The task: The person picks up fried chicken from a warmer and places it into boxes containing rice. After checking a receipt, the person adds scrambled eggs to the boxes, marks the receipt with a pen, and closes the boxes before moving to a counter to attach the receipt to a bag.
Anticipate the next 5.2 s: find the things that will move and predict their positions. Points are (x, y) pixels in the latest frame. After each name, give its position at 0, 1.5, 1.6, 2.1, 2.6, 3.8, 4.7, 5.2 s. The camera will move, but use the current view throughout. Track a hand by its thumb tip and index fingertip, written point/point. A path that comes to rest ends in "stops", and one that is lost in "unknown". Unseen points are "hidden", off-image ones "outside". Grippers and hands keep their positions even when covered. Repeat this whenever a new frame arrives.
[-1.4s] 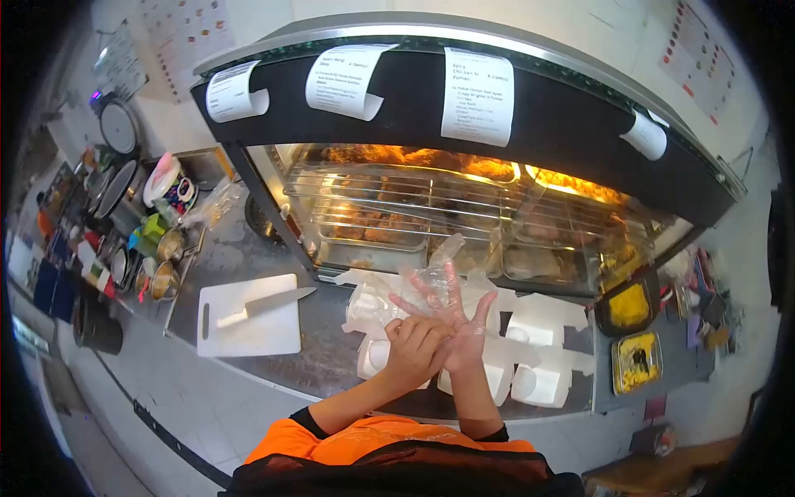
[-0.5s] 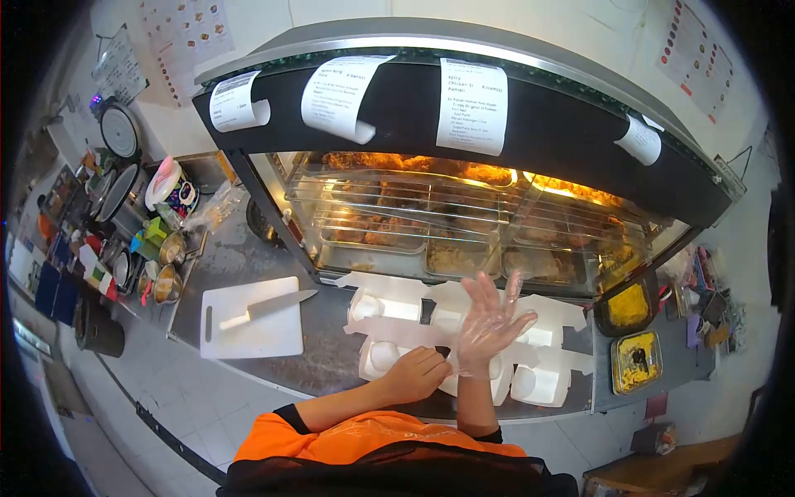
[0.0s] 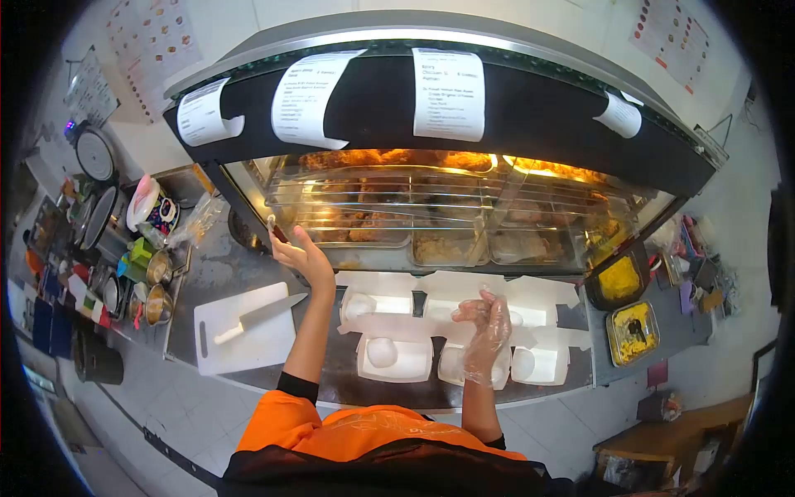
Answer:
long order receipt: (448, 94) (448, 145) (449, 150) (449, 163) (447, 168) (507, 159) (516, 143) (510, 158)
fried chicken drumstick: hidden hidden hidden hidden hidden hidden (386, 229) (381, 306)
sliding glass warmer door: (383, 211) (531, 225) stops
left hand: (299, 228)/(272, 231) (439, 231)/(406, 177) (440, 238)/(407, 184) (432, 256)/(403, 201) (425, 267)/(427, 252) (472, 312)/(480, 269) (470, 330)/(474, 276) (459, 341)/(459, 285)
right hand: (504, 301)/(483, 293) (496, 316)/(475, 314) (494, 315)/(474, 315) (464, 281)/(449, 272) (446, 248)/(453, 228) (381, 234)/(395, 210) (397, 238)/(398, 230) (374, 275)/(379, 260)

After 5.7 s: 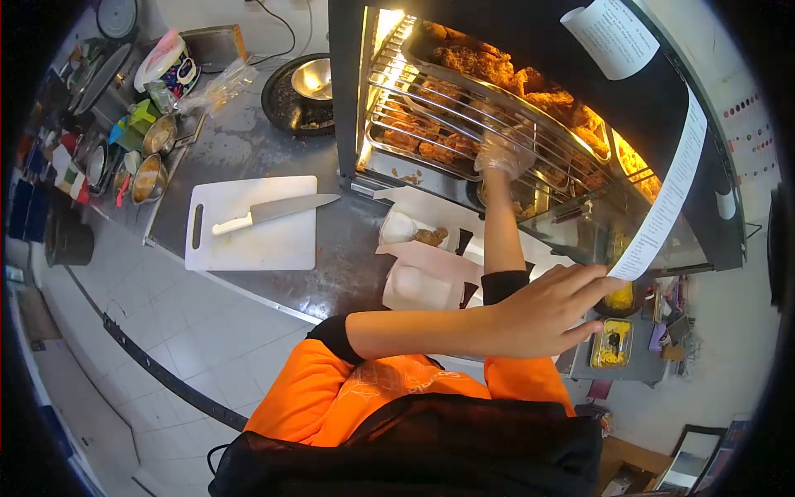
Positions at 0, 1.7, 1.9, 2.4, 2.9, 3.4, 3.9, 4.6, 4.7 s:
long order receipt: (673, 189) (680, 137) stops
fried chicken piece: hidden hidden hidden hidden hidden (513, 320) (492, 319) stops
left hand: (593, 328)/(621, 281) (412, 253)/(421, 238) (425, 331)/(448, 308) (319, 422)/(337, 427) (357, 288)/(368, 274) (421, 263)/(427, 241) (413, 280)/(422, 256) (409, 295)/(417, 272) (409, 294)/(417, 272)
right hand: (487, 112)/(522, 114) (435, 307)/(434, 289) (456, 181)/(463, 158) (431, 85)/(450, 75) (492, 122)/(508, 116) (526, 314)/(532, 318) (528, 191)/(555, 182) (518, 173)/(542, 150) (513, 172)/(547, 165)

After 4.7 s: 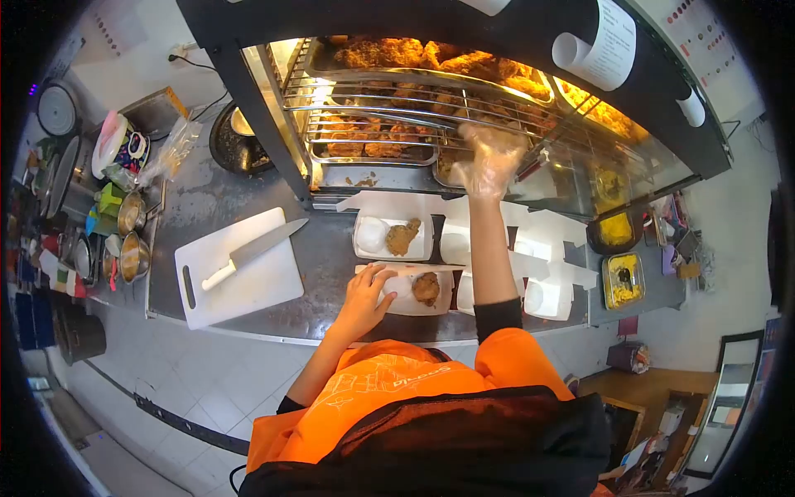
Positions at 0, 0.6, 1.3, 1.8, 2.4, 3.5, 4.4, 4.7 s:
fried chicken piece: (478, 137) (478, 240) stops
dark fried chicken piece: hidden hidden hidden hidden (524, 230) (586, 294) stops
sliding glass warmer door: (569, 164) (569, 164) (569, 164) (569, 164) (569, 164) (500, 140) (542, 150) (542, 150)
sliding glass warmer door: hidden hidden hidden hidden hidden (644, 189) (561, 156) (561, 156)
left hand: (392, 295)/(392, 272) (480, 308)/(482, 276) (445, 302)/(447, 280) (443, 310)/(445, 288) (451, 291)/(454, 273) (409, 155)/(385, 165) (440, 214)/(411, 220) (452, 221)/(422, 224)
right hand: (461, 144)/(492, 127) (508, 230)/(507, 207) (472, 118)/(485, 109) (471, 121)/(492, 106) (553, 229)/(531, 218) (651, 202)/(652, 197) (597, 157)/(602, 158) (615, 167)/(618, 169)

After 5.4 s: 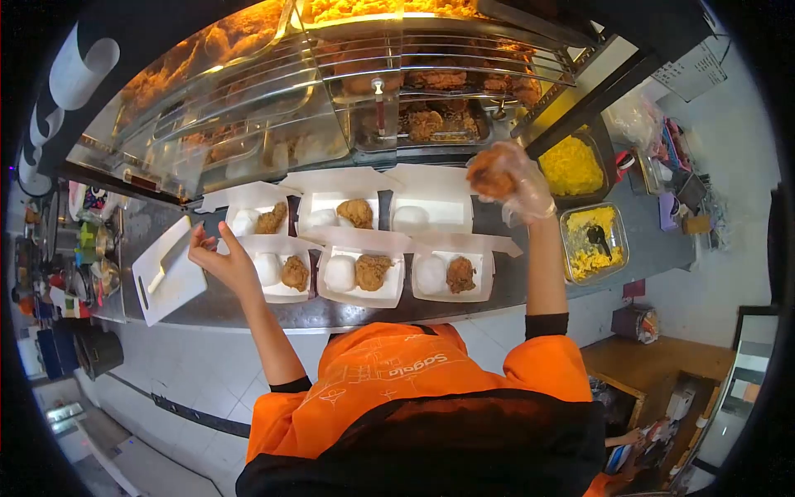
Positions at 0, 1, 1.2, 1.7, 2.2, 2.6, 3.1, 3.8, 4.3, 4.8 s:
reddish fried chicken piece: hidden hidden hidden hidden hidden hidden hidden (407, 95) (445, 196) (440, 216)
sliding glass warmer door: (307, 102) (307, 102) (307, 102) (307, 102) (263, 107) (257, 111) (259, 112) (263, 112) (269, 109) (273, 114)
left hand: (223, 224)/(202, 227) (234, 234)/(214, 232) (246, 230)/(225, 226) (381, 139)/(390, 118) (348, 124)/(358, 109) (336, 127)/(346, 110) (334, 131)/(344, 110) (334, 131)/(345, 113) (337, 132)/(339, 116) (235, 189)/(217, 177)
right hand: (509, 159)/(493, 147) (456, 77)/(468, 74) (439, 76)/(466, 80) (431, 79)/(466, 67) (435, 77)/(461, 76) (377, 71)/(391, 69) (362, 68)/(399, 56) (368, 105)/(433, 81) (439, 214)/(441, 201) (367, 156)/(372, 145)

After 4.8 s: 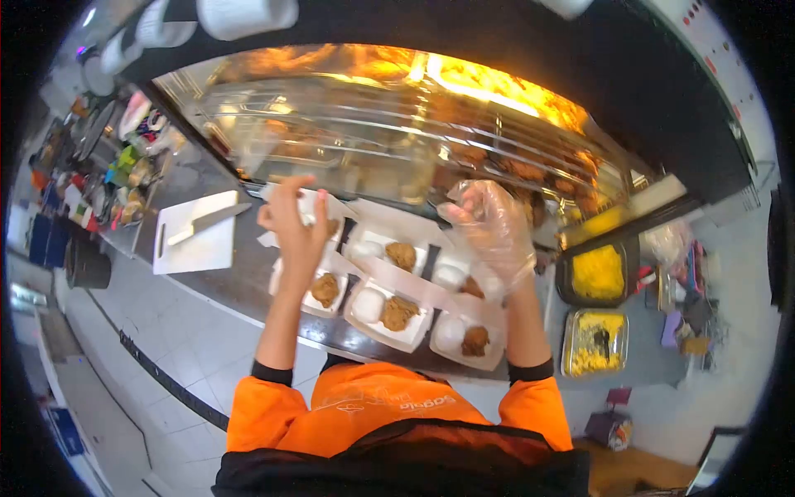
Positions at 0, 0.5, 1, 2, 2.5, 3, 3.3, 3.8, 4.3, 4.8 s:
long order receipt: (245, 15) (245, 15) (245, 15) (245, 15) (237, 16) (414, 467) outside (637, 431) (671, 336) (681, 299)
sliding glass warmer door: (366, 139) (366, 139) (447, 145) (517, 175) (517, 175) (517, 175) (517, 175) (517, 175) (517, 175) hidden
left hand: (326, 198)/(315, 180) (344, 230)/(335, 215) (365, 268)/(366, 251) (164, 188)/(176, 173) (209, 136)/(215, 139) outside/(353, 424) outside (598, 465)/(637, 410) (662, 377)/(680, 325) (688, 328)/(687, 274)
right hand: (458, 219)/(462, 211) (532, 187)/(544, 193) (494, 187)/(507, 180) (194, 230)/(186, 203) (209, 38)/outside outside outside (640, 445)/(685, 413) (681, 341)/(699, 298) (679, 223)/(674, 214)

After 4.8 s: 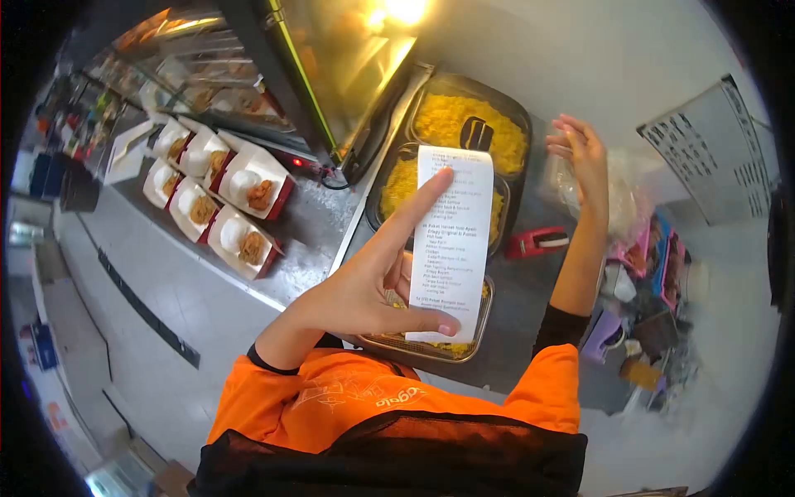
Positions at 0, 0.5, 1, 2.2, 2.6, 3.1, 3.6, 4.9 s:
long order receipt: (450, 244) (393, 185) (395, 193) (378, 201) (381, 199) (373, 203) (353, 318) (154, 186)
bunch of sauce packets: hidden hidden hidden hidden hidden (591, 168) (465, 240) (172, 155)
left hand: (445, 322)/(439, 173) (414, 264)/(356, 128) (401, 243)/(355, 132) (379, 249)/(335, 150) (384, 247)/(337, 150) (382, 257)/(339, 162) (388, 277)/(392, 254) (159, 154)/(167, 152)
right hand: (569, 131)/(562, 119) (566, 164)/(573, 162) (561, 181)/(574, 189) (571, 185)/(575, 179) (545, 198)/(545, 195) (586, 167)/(585, 166) (460, 261)/(454, 237) (165, 162)/(180, 144)

